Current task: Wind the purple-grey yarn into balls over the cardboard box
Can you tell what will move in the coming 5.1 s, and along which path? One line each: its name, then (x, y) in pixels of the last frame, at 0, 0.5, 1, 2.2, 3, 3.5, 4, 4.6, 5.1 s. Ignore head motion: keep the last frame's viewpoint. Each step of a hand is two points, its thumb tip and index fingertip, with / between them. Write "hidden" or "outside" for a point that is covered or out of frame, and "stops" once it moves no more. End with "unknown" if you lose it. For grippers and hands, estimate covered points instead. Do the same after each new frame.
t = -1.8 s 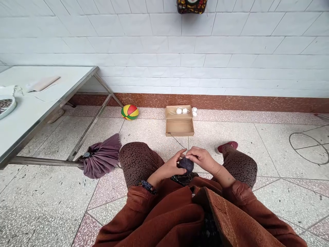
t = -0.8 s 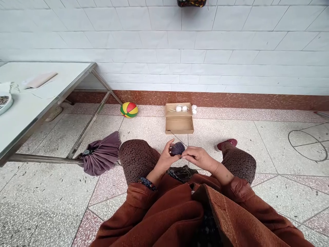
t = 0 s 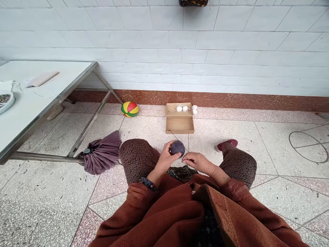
large purple-grey yarn ball: (177, 149) (187, 160) (176, 149) (178, 141) (184, 147) (179, 145) (187, 154) (179, 146) (188, 154)
left hand: (180, 154)/(177, 141) (186, 168)/(188, 146) (181, 154)/(177, 142) (180, 143)/(177, 134) (187, 155)/(184, 138) (179, 147)/(179, 139) (189, 159)/(189, 145) (181, 149)/(178, 139) (189, 159)/(189, 144)
right hand: (183, 161)/(183, 163) (187, 148)/(188, 152) (185, 159)/(185, 162) (188, 151)/(188, 154) (190, 146)/(190, 148) (187, 152)/(187, 155) (189, 148)/(190, 149) (186, 156)/(186, 159) (189, 144)/(189, 146)

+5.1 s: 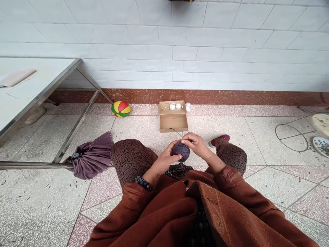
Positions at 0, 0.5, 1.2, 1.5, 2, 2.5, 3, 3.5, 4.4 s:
large purple-grey yarn ball: (181, 152) (182, 150) (177, 146) (184, 154) (178, 146) (173, 144) (179, 149) (184, 155) (172, 146)
left hand: (182, 156)/(182, 141) (185, 156)/(183, 140) (182, 153)/(177, 135) (186, 159)/(186, 142) (177, 151)/(177, 137) (177, 150)/(171, 135) (181, 152)/(180, 139) (185, 156)/(184, 140) (176, 148)/(171, 138)
right hand: (182, 141)/(182, 144) (184, 146)/(183, 148) (186, 150)/(185, 152) (182, 142)/(182, 144) (182, 146)/(182, 147) (181, 155)/(181, 157) (181, 145)/(181, 147) (182, 139)/(183, 141) (179, 156)/(179, 157)

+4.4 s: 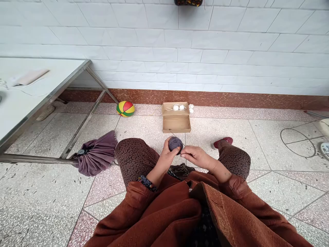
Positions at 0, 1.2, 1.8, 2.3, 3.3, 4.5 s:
large purple-grey yarn ball: (175, 145) (174, 146) (184, 154) (175, 144) (174, 147) (181, 151)
left hand: (179, 147)/(175, 137) (180, 149)/(174, 139) (183, 158)/(186, 140) (176, 146)/(174, 138) (177, 148)/(173, 139) (183, 155)/(181, 138)
right hand: (182, 155)/(182, 157) (183, 155)/(182, 157) (187, 144)/(187, 147) (185, 151)/(184, 153) (183, 157)/(182, 159) (182, 148)/(185, 149)

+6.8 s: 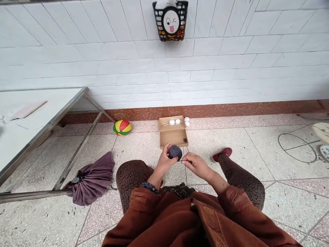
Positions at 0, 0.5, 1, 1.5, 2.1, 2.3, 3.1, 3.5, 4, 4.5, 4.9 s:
large purple-grey yarn ball: (175, 153) (174, 162) (170, 162) (175, 167) (179, 178) (179, 177) (178, 173) (178, 174) (172, 165) (178, 174) (178, 175)
left hand: (178, 157)/(172, 143) (172, 165)/(176, 150) (174, 164)/(171, 153) (172, 170)/(180, 156) (174, 179)/(181, 160) (173, 181)/(179, 158) (181, 181)/(178, 159) (176, 181)/(180, 158) (171, 168)/(171, 156) (180, 180)/(178, 160) (177, 181)/(179, 161)
right hand: (182, 161)/(182, 164) (182, 158)/(181, 161) (179, 166)/(178, 167) (182, 164)/(182, 168) (190, 153)/(187, 155) (188, 155)/(186, 158) (181, 164)/(180, 167) (183, 163)/(182, 167) (179, 172)/(181, 176) (178, 168)/(180, 170) (183, 164)/(184, 168)

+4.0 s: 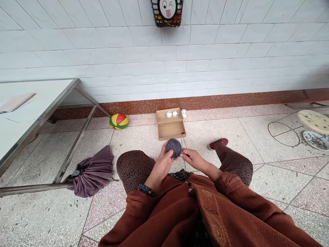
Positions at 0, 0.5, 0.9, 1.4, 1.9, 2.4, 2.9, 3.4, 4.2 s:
large purple-grey yarn ball: (173, 148) (179, 156) (180, 156) (173, 150) (185, 160) (175, 148) (184, 160) (175, 151) (186, 160)
left hand: (173, 150)/(171, 141) (181, 161)/(178, 144) (179, 161)/(180, 144) (176, 153)/(172, 144) (186, 166)/(182, 145) (178, 153)/(174, 143) (187, 167)/(185, 149) (179, 155)/(175, 146) (186, 162)/(184, 144)
right hand: (180, 155)/(182, 159) (180, 149)/(181, 151) (183, 148)/(184, 152) (180, 158)/(182, 162) (183, 143)/(183, 146) (182, 156)/(182, 159) (181, 147)/(183, 149) (183, 154)/(183, 158) (184, 144)/(184, 146)

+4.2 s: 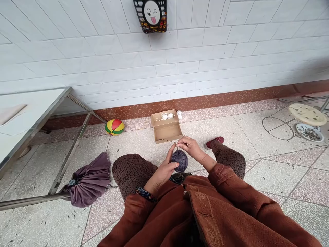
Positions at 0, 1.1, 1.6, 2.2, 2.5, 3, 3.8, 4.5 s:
large purple-grey yarn ball: (179, 161) (178, 162) (173, 155) (173, 157) (178, 161) (156, 148) (174, 159) (165, 150)
left hand: (178, 163)/(176, 145) (180, 168)/(177, 146) (173, 158)/(172, 146) (177, 161)/(169, 145) (179, 168)/(178, 147) (154, 148)/(155, 146) (176, 162)/(175, 149) (166, 151)/(164, 145)
right hand: (176, 145)/(177, 147) (176, 148)/(177, 151) (179, 151)/(180, 155) (175, 154)/(175, 156) (178, 148)/(179, 151) (186, 154)/(188, 158) (177, 149)/(177, 151) (176, 162)/(175, 163)

